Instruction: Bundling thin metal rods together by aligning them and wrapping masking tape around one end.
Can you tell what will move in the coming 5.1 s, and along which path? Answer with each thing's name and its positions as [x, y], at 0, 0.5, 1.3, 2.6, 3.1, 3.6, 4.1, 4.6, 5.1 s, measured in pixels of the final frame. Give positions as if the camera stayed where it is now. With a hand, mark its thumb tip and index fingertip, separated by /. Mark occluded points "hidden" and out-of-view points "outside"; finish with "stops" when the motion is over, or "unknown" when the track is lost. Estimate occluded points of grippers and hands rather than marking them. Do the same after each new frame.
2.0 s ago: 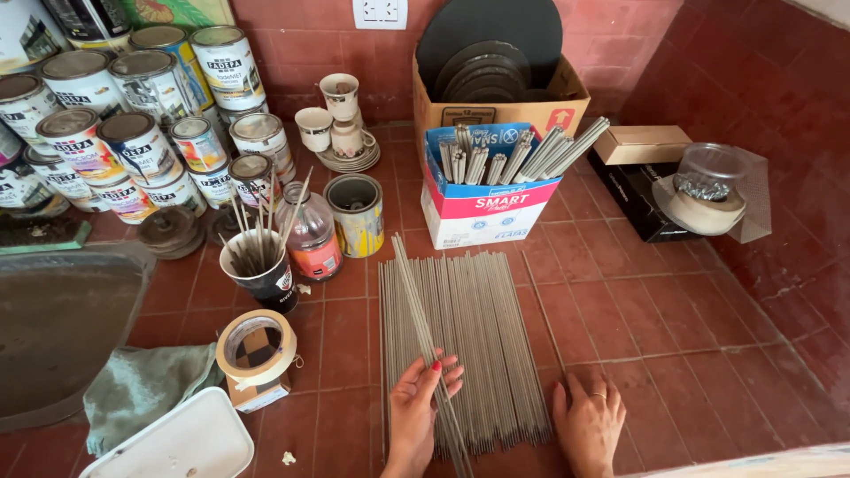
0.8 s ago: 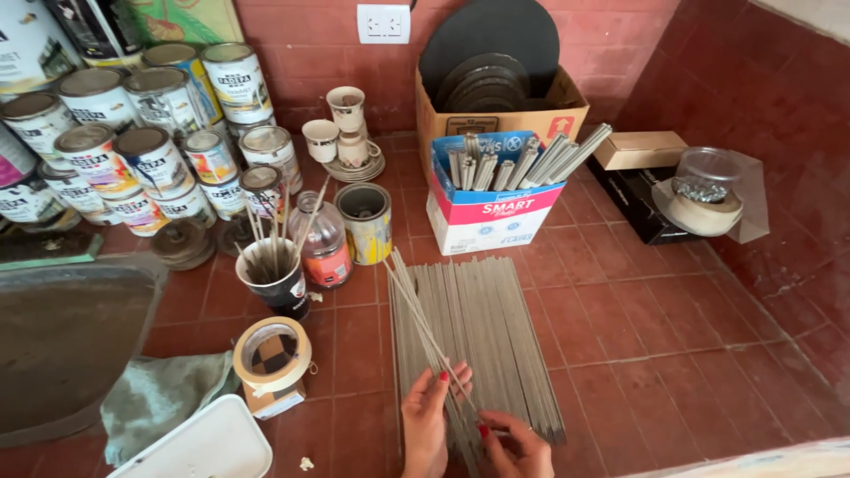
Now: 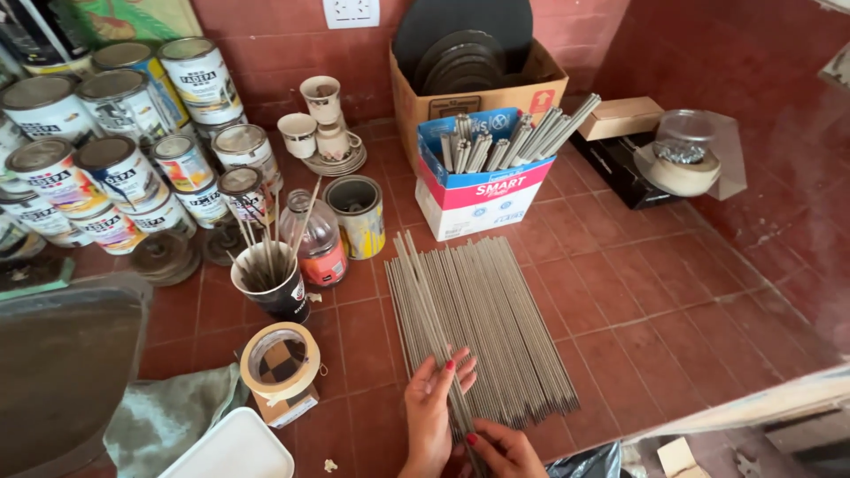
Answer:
bundle of thin metal rods: [440, 351] [439, 347] [461, 342] [474, 356] [469, 361] [468, 359] [467, 357] [466, 352] [466, 348]
single thin metal rod: hidden hidden hidden hidden [549, 319] [560, 304] [549, 319] [466, 341] hidden
left hand: [451, 367]/[452, 348] [450, 360]/[450, 341] [474, 358]/[469, 338] [490, 378]/[468, 355] [479, 380]/[460, 356] [478, 377]/[458, 354] [479, 376]/[460, 352] [482, 374]/[471, 351] [483, 374]/[468, 350]
right hand: [475, 442]/[459, 430] [534, 385]/[545, 361] [591, 362]/[593, 358] [526, 420]/[515, 394] [569, 379]/[572, 355] [589, 361]/[592, 362] [576, 382]/[575, 361] [520, 417]/[515, 397] [503, 445]/[488, 426]

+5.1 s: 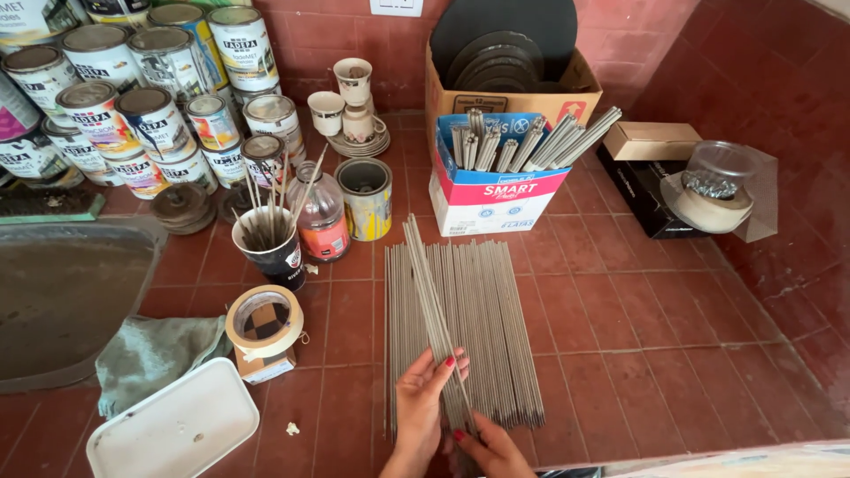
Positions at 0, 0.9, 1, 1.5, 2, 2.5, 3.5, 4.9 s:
bundle of thin metal rods: [440, 340] [425, 345] [425, 345] [425, 350] [425, 354] [428, 355] [419, 357] [428, 349]
left hand: [449, 366]/[440, 342] [436, 351]/[444, 333] [435, 352]/[444, 334] [434, 356]/[443, 338] [436, 358]/[443, 341] [437, 357]/[446, 342] [426, 361]/[434, 348] [440, 353]/[443, 333]
right hand: [461, 441]/[450, 421] [535, 382]/[539, 363] [537, 381]/[542, 363] [532, 379]/[542, 359] [556, 374]/[558, 374] [531, 407]/[528, 374] [525, 387]/[544, 365] [536, 393]/[532, 354]

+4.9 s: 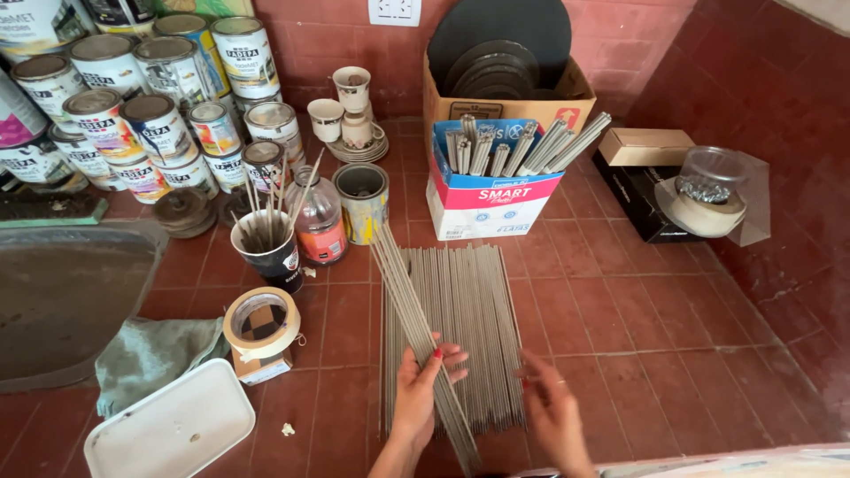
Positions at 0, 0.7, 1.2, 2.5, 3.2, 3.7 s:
bundle of thin metal rods: [424, 349] [427, 352] [418, 350] [425, 348] [373, 339] [369, 296]
single thin metal rod: hidden hidden [522, 330] [430, 325] hidden hidden
left hand: [436, 353]/[439, 334] [437, 359]/[438, 337] [431, 359]/[433, 338] [437, 353]/[439, 337] [387, 353]/[394, 343] [374, 354]/[361, 332]
right hand: [531, 395]/[526, 356] [471, 413]/[466, 384] [530, 389]/[535, 370] [471, 415]/[466, 388] [446, 376]/[438, 347] [330, 315]/[322, 304]

